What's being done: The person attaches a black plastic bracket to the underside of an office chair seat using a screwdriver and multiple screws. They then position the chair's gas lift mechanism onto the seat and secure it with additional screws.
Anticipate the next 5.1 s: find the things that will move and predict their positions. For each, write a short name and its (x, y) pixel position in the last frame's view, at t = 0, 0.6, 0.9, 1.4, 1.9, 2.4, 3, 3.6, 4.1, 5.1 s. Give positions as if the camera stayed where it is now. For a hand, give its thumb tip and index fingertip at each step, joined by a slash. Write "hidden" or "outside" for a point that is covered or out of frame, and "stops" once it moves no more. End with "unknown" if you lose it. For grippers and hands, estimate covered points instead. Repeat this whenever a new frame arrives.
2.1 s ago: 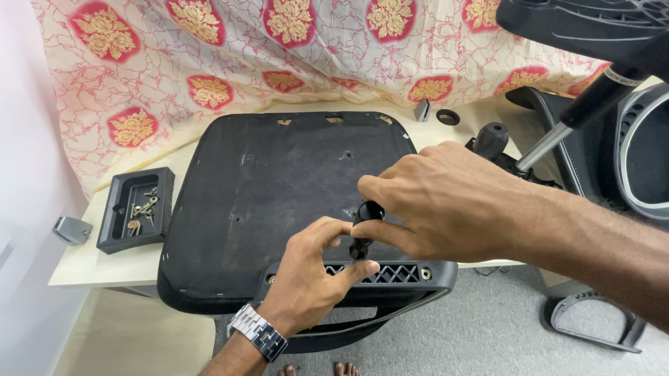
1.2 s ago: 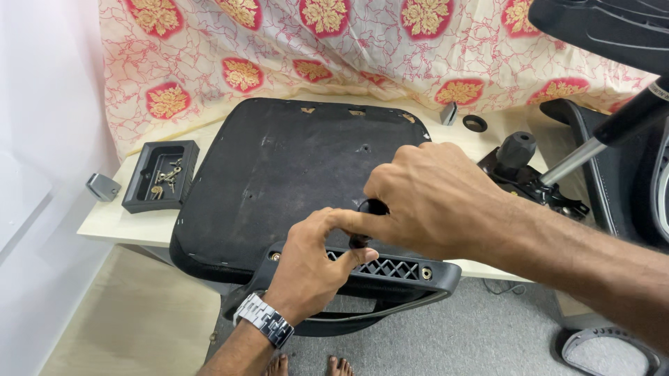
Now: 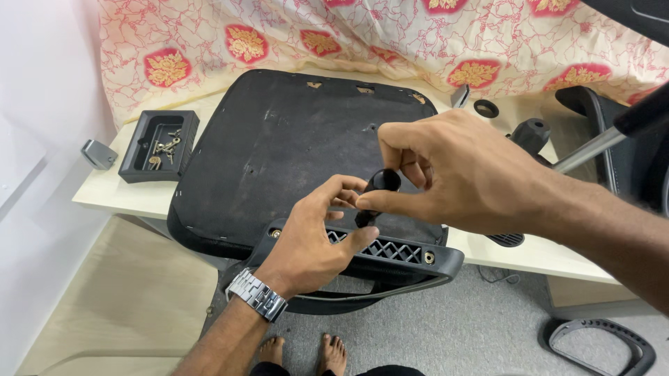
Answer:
black-handled screwdriver: (375, 198) (364, 199) (348, 206) (433, 165) (445, 224) (435, 261) stops
left hand: (375, 231)/(368, 200) (374, 235)/(367, 208) (355, 231)/(360, 216) (362, 257)/(343, 247) (344, 247)/(350, 254) (354, 251)/(343, 260) (362, 238)/(341, 256) (363, 237)/(349, 255) (357, 244)/(342, 252) (359, 247)/(347, 236)
right hand: (374, 211)/(409, 185) (355, 219)/(400, 192) (328, 235)/(360, 201) (459, 135)/(451, 145) (483, 219)/(467, 230) (443, 280)/(453, 265) (430, 283)/(444, 256) (433, 285)/(446, 263) (433, 283)/(445, 255) (431, 283)/(443, 259)

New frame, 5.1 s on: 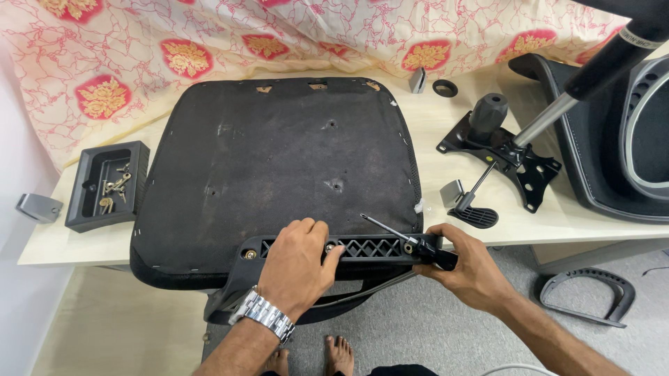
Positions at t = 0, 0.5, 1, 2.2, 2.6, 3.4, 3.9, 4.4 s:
black-handled screwdriver: (417, 244) (417, 243) (416, 244) (412, 241) (327, 225) (259, 229) stops
left hand: (336, 250)/(323, 241) (334, 251)/(326, 247) (319, 259)/(328, 255) (333, 255)/(321, 258) (325, 202)/(341, 223) (315, 278)/(253, 238) (303, 286)/(253, 242) (306, 286)/(251, 243)
right hand: (414, 271)/(422, 244) (412, 268)/(423, 245) (417, 272)/(422, 245) (405, 267)/(433, 217) (359, 224)/(331, 245) (327, 251)/(345, 253) (340, 247)/(355, 252) (334, 257)/(336, 256)

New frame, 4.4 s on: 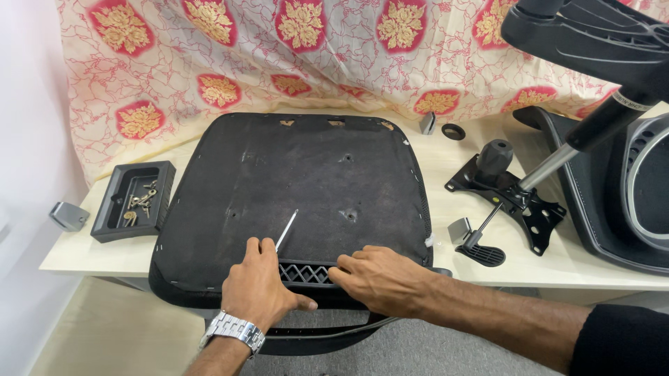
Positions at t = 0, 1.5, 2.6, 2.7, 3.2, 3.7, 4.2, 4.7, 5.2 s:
right hand: (347, 283)/(349, 282) (333, 283)/(368, 289) (333, 279)/(360, 290) (333, 280)/(359, 285) (337, 279)/(358, 286) (348, 281)/(359, 285) (355, 287)/(357, 279) (349, 279)/(358, 286) (340, 284)/(362, 284)

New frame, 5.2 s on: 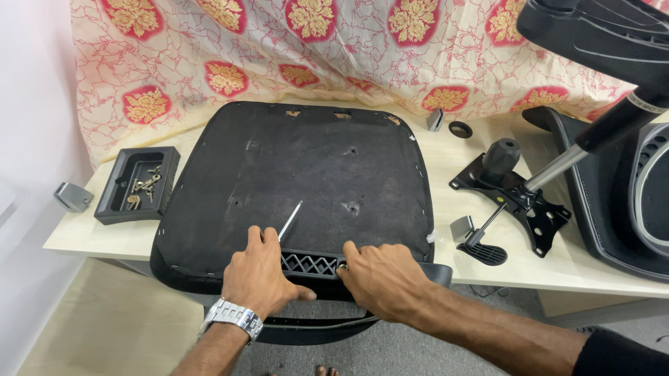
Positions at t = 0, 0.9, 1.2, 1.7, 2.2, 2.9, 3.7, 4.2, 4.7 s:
black-handled screwdriver: (279, 238) (354, 191) (374, 221) (364, 228) (356, 233) (345, 231) (332, 228) (344, 243) (391, 238)
left hand: (316, 300)/(270, 252) (311, 291)/(282, 236) (307, 293)/(291, 237) (304, 298)/(292, 238) (301, 299)/(291, 238) (302, 296)/(289, 236) (297, 294)/(288, 235) (295, 296)/(289, 236) (299, 290)/(288, 234)
right hand: (340, 274)/(362, 275) (373, 207)/(370, 192) (372, 241)/(364, 219) (367, 247)/(366, 224) (355, 256)/(361, 231) (326, 260)/(326, 246) (329, 242)/(330, 218) (347, 239)/(392, 232) (324, 251)/(339, 255)

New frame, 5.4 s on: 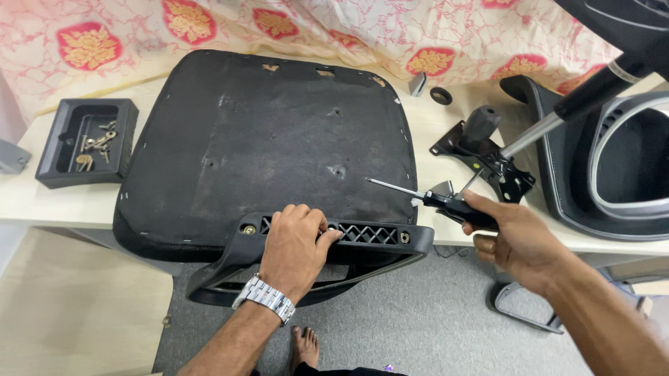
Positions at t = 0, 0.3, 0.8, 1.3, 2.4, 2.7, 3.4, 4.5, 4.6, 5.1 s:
black-handled screwdriver: (437, 203) (440, 225) (451, 213) (459, 202) (451, 206) (451, 207) stops
left hand: (339, 233)/(322, 233) (347, 227)/(330, 234) (345, 230)/(330, 234) (344, 234)/(332, 236) (324, 243)/(324, 241) (330, 234)/(323, 247) (335, 236)/(325, 246) (335, 234)/(326, 240) (340, 232)/(325, 242) (328, 236)/(316, 245)
right hand: (467, 192)/(465, 214) (452, 248)/(441, 242) (435, 225)/(436, 241) (431, 224)/(440, 235) (427, 226)/(433, 238) (428, 226)/(433, 237) (427, 227)/(432, 239) stops

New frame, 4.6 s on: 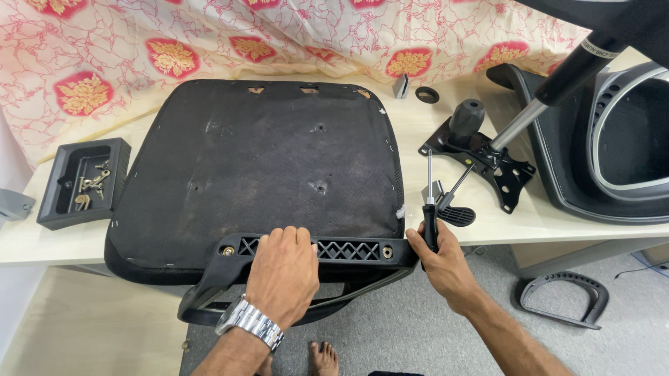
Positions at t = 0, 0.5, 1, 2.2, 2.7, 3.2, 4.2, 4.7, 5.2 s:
black-handled screwdriver: (430, 208) (429, 210) (428, 210) (427, 215) (426, 219) (402, 203) (312, 194) (310, 204) (301, 204)
left hand: (317, 247)/(305, 258) (310, 252)/(299, 262) (319, 242)/(302, 255) (318, 257)/(310, 246) (318, 259)/(305, 252) (316, 259)/(311, 249) (315, 257)/(305, 254) stops
right hand: (410, 232)/(417, 245) (410, 234)/(417, 247) (410, 234)/(416, 245) (404, 242)/(416, 254) (404, 245)/(414, 256) (405, 207)/(420, 237) (305, 213)/(313, 201) (307, 232)/(322, 217) (297, 230)/(297, 211)

